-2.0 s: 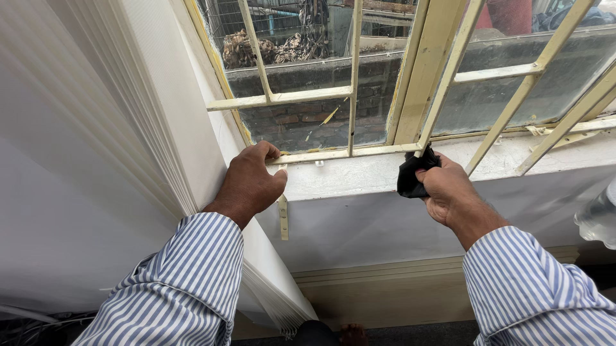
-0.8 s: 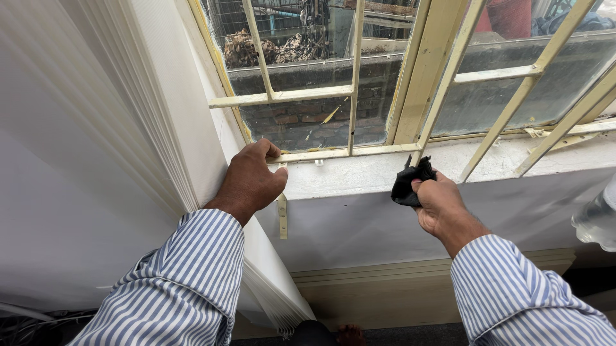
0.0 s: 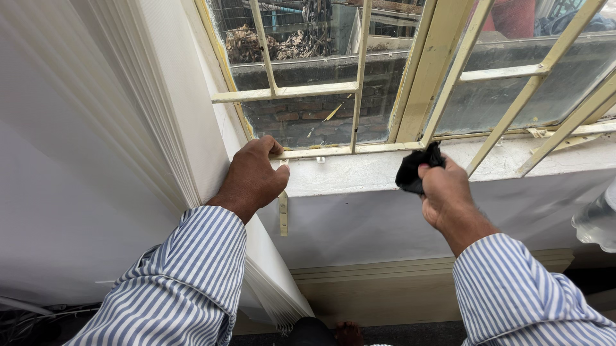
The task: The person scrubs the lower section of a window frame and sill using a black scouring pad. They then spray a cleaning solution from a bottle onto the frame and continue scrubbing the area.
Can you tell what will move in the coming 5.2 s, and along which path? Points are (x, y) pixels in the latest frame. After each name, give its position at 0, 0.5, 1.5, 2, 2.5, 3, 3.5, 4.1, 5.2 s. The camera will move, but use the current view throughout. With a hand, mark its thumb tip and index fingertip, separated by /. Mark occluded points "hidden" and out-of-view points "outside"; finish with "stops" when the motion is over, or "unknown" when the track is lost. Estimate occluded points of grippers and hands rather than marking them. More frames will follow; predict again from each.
black scouring pad: (414, 168) (410, 180) (419, 159) (415, 165) (408, 174) (409, 164) (413, 157) (416, 158) (428, 135)
right hand: (423, 166)/(430, 157) (415, 177)/(424, 166) (432, 152)/(433, 142) (424, 163)/(429, 158) (414, 170)/(421, 164) (410, 164)/(418, 155) (410, 157)/(415, 142) (419, 157)/(425, 143) (444, 124)/(443, 116)

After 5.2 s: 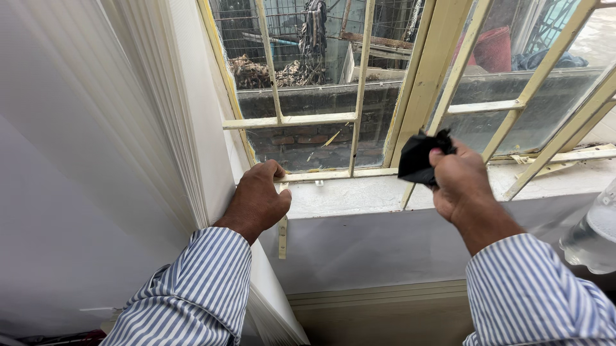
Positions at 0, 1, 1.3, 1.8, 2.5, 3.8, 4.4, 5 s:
black scouring pad: (421, 158) (421, 156) (426, 162) (533, 98) (462, 115) (462, 117) stops
right hand: (434, 147)/(434, 140) (435, 148)/(434, 136) (439, 152)/(439, 141) (544, 82)/(537, 69) (462, 116)/(462, 105) (459, 117)/(459, 103) (462, 120)/(461, 106) (468, 122)/(464, 108)

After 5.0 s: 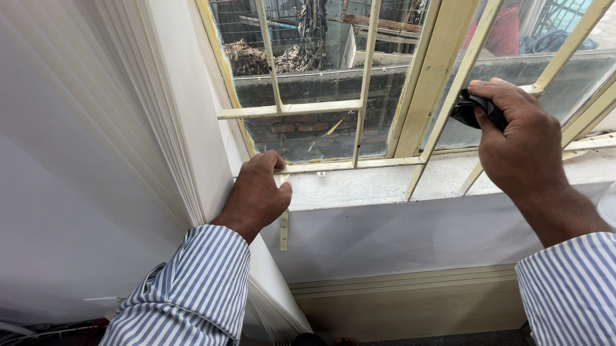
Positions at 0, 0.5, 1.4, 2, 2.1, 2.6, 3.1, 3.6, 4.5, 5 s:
black scouring pad: (475, 109) (477, 110) (489, 102) (485, 103) (485, 104) (488, 103) (476, 112) stops
right hand: (479, 110)/(476, 94) (479, 110)/(477, 93) (490, 100)/(487, 85) (487, 99)/(483, 83) (482, 99)/(481, 86) (489, 96)/(486, 85) (478, 110)/(477, 93) (475, 112)/(473, 95) (478, 107)/(477, 90) (470, 114)/(470, 97)

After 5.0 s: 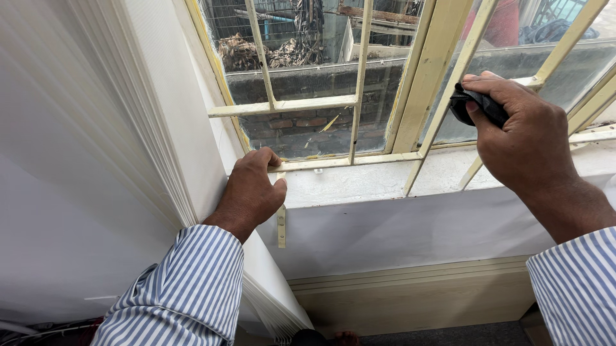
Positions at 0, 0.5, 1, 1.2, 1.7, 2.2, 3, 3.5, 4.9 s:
black scouring pad: (475, 105) (478, 104) (492, 99) (474, 109) (476, 105) (484, 98) (472, 111) (496, 107) (490, 102)
right hand: (470, 107)/(470, 89) (476, 105)/(476, 85) (491, 96)/(490, 77) (469, 111)/(469, 90) (478, 107)/(476, 85) (484, 94)/(484, 80) (476, 113)/(474, 91) (504, 99)/(503, 80) (498, 92)/(494, 72)

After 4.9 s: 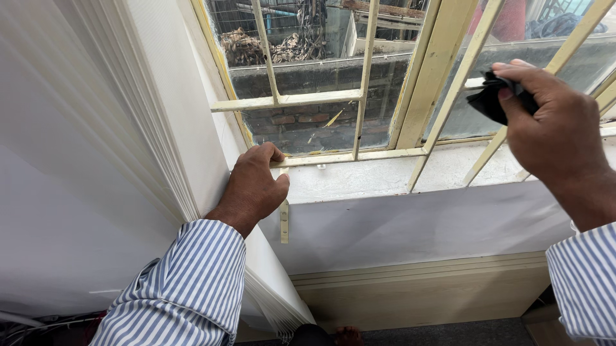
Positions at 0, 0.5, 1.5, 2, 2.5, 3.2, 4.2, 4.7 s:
black scouring pad: (497, 97) (583, 87) (522, 128) (398, 197) (363, 187) (333, 198) (334, 192) (307, 191)
cream metal window stay arm: (284, 218) (284, 218) (284, 218) (284, 218) (284, 218) (286, 214) (267, 230) (269, 218)
left hand: (285, 180)/(279, 164) (285, 180)/(279, 164) (287, 180)/(279, 164) (283, 175)/(279, 162) (273, 202)/(273, 196) (289, 196)/(283, 190) (289, 193)/(288, 203) (290, 191)/(286, 208)
right hand: (505, 87)/(501, 67) (575, 71)/(576, 58) (541, 113)/(536, 111) (410, 197)/(404, 182) (367, 192)/(369, 172) (348, 206)/(330, 183) (343, 201)/(336, 180) (318, 190)/(308, 172)

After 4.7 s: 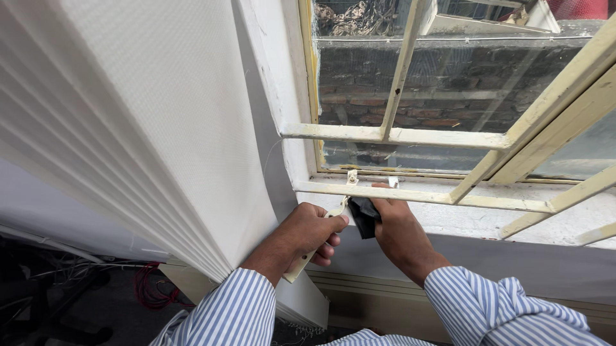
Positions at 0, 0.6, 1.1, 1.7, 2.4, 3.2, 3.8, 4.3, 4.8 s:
black scouring pad: (363, 215) (364, 213) (361, 191) (322, 194) (320, 199) (377, 229) (378, 221) (403, 205) (420, 213)
cream metal window stay arm: (314, 242) (318, 238) (319, 238) (320, 237) (320, 239) (337, 250) (343, 251) stops
left hand: (344, 219)/(336, 234) (343, 219)/(339, 231) (341, 220)/(338, 230) (341, 219)/(340, 229) (340, 221)/(340, 230) (344, 228)/(351, 238) (343, 242)/(352, 239) (343, 237)/(350, 237) (342, 242)/(349, 237)
right hand: (376, 217)/(367, 193) (357, 243)/(361, 193) (354, 221)/(346, 199) (339, 228)/(326, 194) (343, 233)/(321, 207) (410, 245)/(381, 217) (407, 238)/(382, 212) (427, 216)/(409, 192) (441, 233)/(417, 208)

